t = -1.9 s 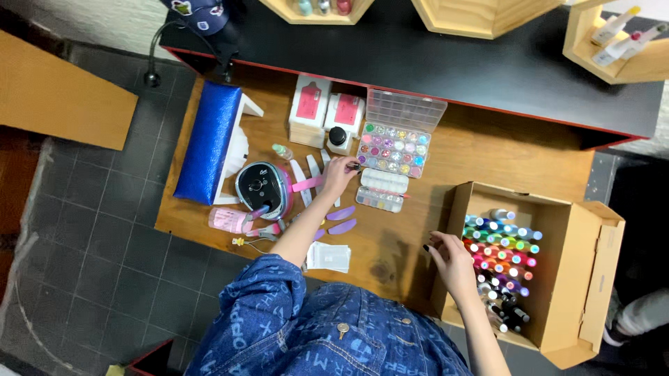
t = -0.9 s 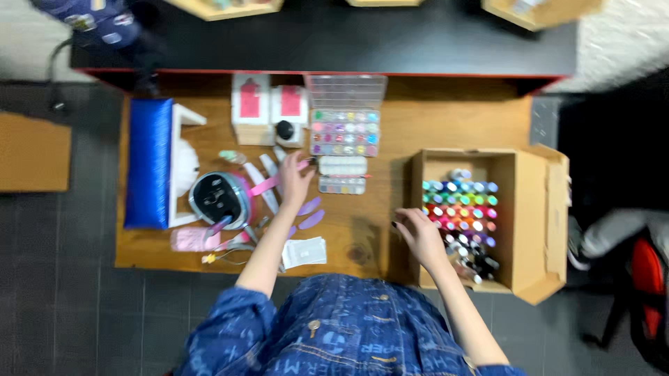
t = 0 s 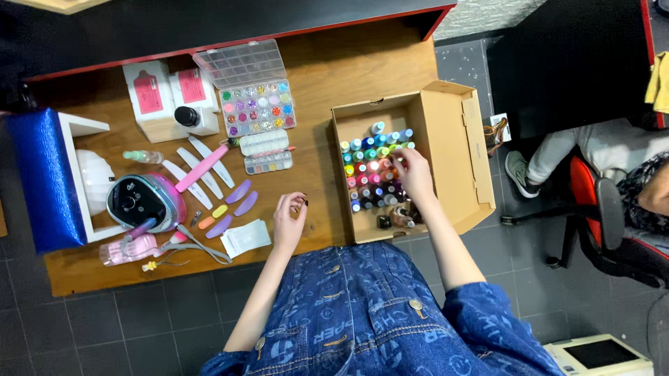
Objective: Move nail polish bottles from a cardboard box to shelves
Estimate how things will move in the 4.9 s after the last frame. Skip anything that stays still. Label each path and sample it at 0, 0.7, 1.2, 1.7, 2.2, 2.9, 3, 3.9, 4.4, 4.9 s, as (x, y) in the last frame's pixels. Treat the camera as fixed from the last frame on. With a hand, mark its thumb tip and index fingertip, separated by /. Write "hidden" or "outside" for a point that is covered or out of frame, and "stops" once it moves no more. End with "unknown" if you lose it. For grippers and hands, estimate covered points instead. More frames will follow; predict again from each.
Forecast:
light blue nail polish bottle: (356, 144) (348, 143) (341, 205) (314, 215) (305, 218) (307, 212) (314, 208) (323, 203) (309, 198) (305, 182)
dark blue nail polish bottle: (368, 143) (368, 143) (368, 143) (368, 143) (359, 144) (363, 143) (359, 155) (333, 181) (316, 176) (312, 157)
turquoise nail polish bottle: (380, 140) (380, 140) (380, 140) hidden hidden (376, 147) (372, 158) (353, 184) (338, 175) (381, 72)
left hand: (302, 206)/(302, 196) (300, 214)/(300, 205) (348, 213)/(343, 191) (321, 214)/(322, 207) (313, 216)/(313, 207) (315, 209)/(317, 200) (325, 204)/(325, 193) (330, 189)/(338, 181) (313, 185)/(323, 175) (307, 167)/(317, 156)
right hand: (393, 161)/(390, 153) (354, 144)/(350, 136) (343, 206)/(340, 195) (369, 148)/(362, 138) (366, 148)/(358, 138) (374, 144)/(370, 131) (370, 152)/(366, 138) (353, 176)/(346, 150) (340, 174)/(331, 145) (382, 72)/(384, 51)

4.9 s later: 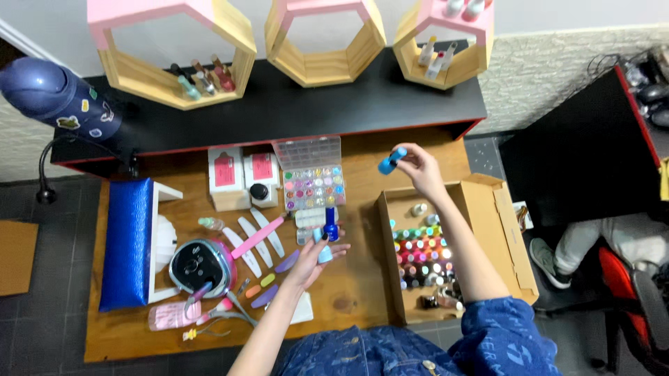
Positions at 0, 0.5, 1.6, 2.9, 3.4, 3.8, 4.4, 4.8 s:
light blue nail polish bottle: (323, 249) (314, 230) (323, 179) (323, 181) (325, 123) (341, 91) stops
dark blue nail polish bottle: (331, 227) (322, 209) (333, 159) (368, 95) stops
turquoise nail polish bottle: (391, 162) (397, 96) (387, 94) stops
left hand: (326, 235)/(335, 227) (319, 222)/(328, 217) (330, 169)/(334, 166) (326, 174)/(330, 168) (329, 126)/(331, 113) (342, 92)/(347, 80) (350, 101)/(344, 80) (348, 101)/(342, 87)
right hand: (392, 162)/(394, 147) (400, 96)/(397, 84) (376, 101)/(374, 91) (371, 92)/(368, 80) (393, 145)/(399, 129) (424, 220)/(424, 207) (427, 228)/(427, 216) (430, 230)/(430, 219)

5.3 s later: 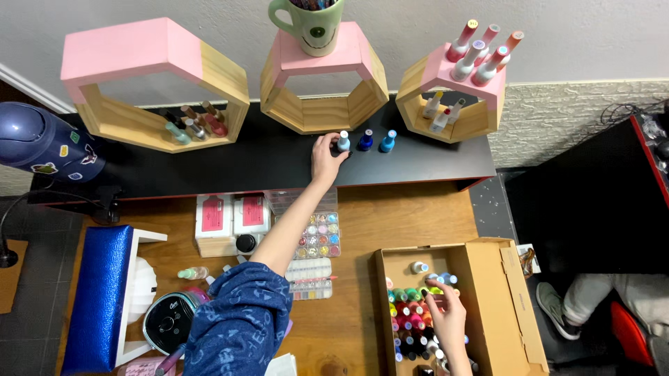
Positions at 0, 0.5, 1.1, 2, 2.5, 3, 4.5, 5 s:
periwinkle nail polish bottle: hidden (443, 278) (443, 278) (410, 336) (358, 330) (336, 325) (309, 264) (283, 195)
pale lavender-blue nail polish bottle: (451, 279) (451, 279) (451, 279) (444, 279) (440, 279) (432, 270) (356, 271) (321, 212)
left hand: (347, 154)/(340, 138) (356, 232)/(352, 218) (353, 334)/(355, 323) (404, 357)/(409, 332) (363, 340)/(367, 325) (344, 331)/(344, 320) (305, 257)/(317, 251) (285, 191)/(287, 181)
right hand: (427, 296)/(428, 283) (451, 303)/(454, 291) (461, 286)/(459, 271) (417, 341)/(414, 326) (439, 284)/(438, 272) (435, 272)/(434, 267) (350, 255)/(340, 250) (314, 201)/(313, 191)

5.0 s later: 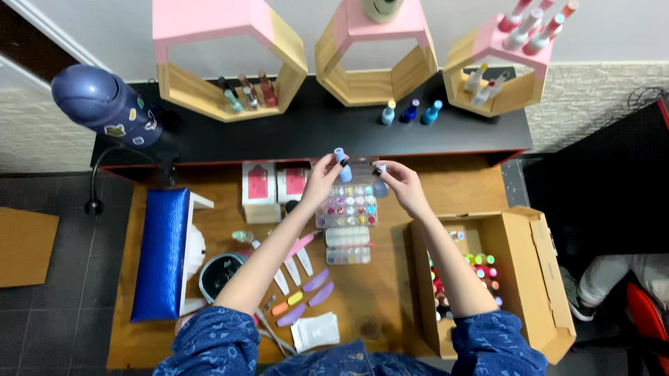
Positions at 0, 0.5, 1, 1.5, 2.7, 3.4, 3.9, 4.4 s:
periwinkle nail polish bottle: (343, 166) (341, 121) (342, 115) (341, 114) (350, 116) (350, 116) hidden hidden
pale lavender-blue nail polish bottle: (379, 183) (367, 118) (366, 114) (369, 112) (369, 112) hidden hidden hidden
violet nail polish bottle: hidden hidden hidden hidden (512, 296) (491, 292) (520, 290) (444, 281)
left hand: (345, 162)/(346, 153) (341, 122)/(344, 111) (342, 116)/(344, 105) (342, 121)/(342, 105) (373, 254)/(371, 247) (377, 283)/(374, 275) (437, 286)/(444, 275) (450, 293)/(456, 282)
right hand: (376, 171)/(374, 162) (370, 113)/(368, 102) (369, 108)/(366, 97) (380, 138)/(387, 119) (549, 299)/(548, 292) (499, 300)/(498, 291) (531, 298)/(531, 288) (499, 294)/(498, 278)

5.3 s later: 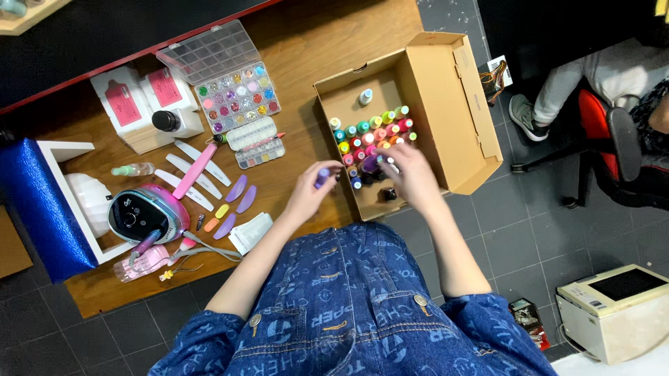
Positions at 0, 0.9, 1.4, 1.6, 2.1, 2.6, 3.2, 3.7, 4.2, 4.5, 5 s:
violet nail polish bottle: (322, 178) (290, 186) (303, 193) (316, 198) (314, 205) (296, 208) (291, 203) (287, 198) (291, 194) (292, 200) (256, 195)
dark purple glitter nail polish bottle: (373, 162) (303, 181) (317, 191) (332, 199) (329, 209) (310, 210) (306, 204) (304, 200) (311, 199) (309, 205) (267, 185)
indigo nail polish bottle: (356, 184) (361, 179) (363, 175) (354, 179) (326, 189) (302, 190) (297, 185) (295, 181) (302, 179) (306, 184) (312, 160)
pale mint-white nail polish bottle: (336, 123) (336, 123) (336, 123) (336, 123) (336, 123) (335, 119) (349, 114) (354, 120) stops
left hand: (335, 182)/(339, 169) (306, 186)/(305, 175) (316, 195)/(320, 186) (335, 204)/(338, 195) (331, 213)/(331, 202) (312, 213)/(312, 200) (308, 206)/(307, 195) (306, 200)/(308, 193) (310, 197)/(314, 191) (310, 205)/(312, 194) (260, 181)/(267, 174)
right hand: (380, 165)/(374, 153) (359, 186)/(354, 182) (371, 181)/(366, 168) (362, 178)/(356, 167) (341, 161)/(339, 154) (336, 122)/(332, 114) (353, 117)/(350, 108) (342, 156)/(335, 145) (313, 189)/(309, 178) (313, 195)/(309, 185) (321, 160)/(309, 150)

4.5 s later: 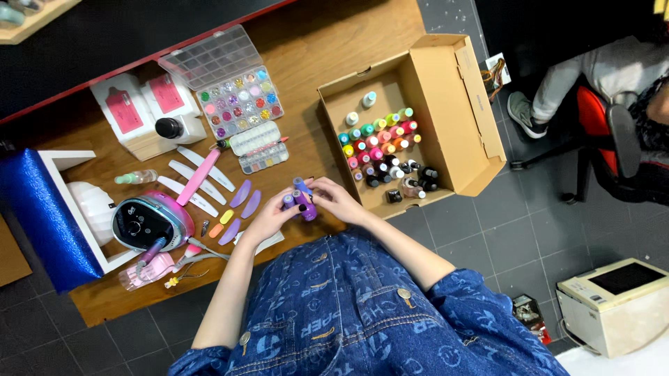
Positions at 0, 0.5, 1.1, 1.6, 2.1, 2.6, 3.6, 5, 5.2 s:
violet nail polish bottle: (289, 203) (249, 200) (196, 196) (150, 180) (131, 156) (100, 130) (82, 71) (81, 9) (64, 5)
dark purple glitter nail polish bottle: (306, 208) (263, 188) (211, 183) (163, 164) (142, 137) (107, 111) (84, 56) (136, 38) (132, 43)
indigo nail polish bottle: (302, 187) (307, 163) (253, 162) (198, 132) (148, 73) outside outside stops
left hand: (307, 208)/(309, 197) (256, 184)/(263, 177) (207, 178)/(214, 168) (149, 150)/(166, 145) (124, 127)/(142, 119) (89, 98)/(110, 92) (88, 52)/(87, 44) (97, 17)/outside (78, 27)/(55, 9)
right hand: (310, 197)/(305, 188) (317, 162)/(305, 152) (251, 157)/(246, 153) (200, 128)/(188, 121) (153, 74)/(152, 60) (118, 2)/outside (25, 28)/(11, 12) (135, 28)/(125, 13) (131, 36)/(118, 21)

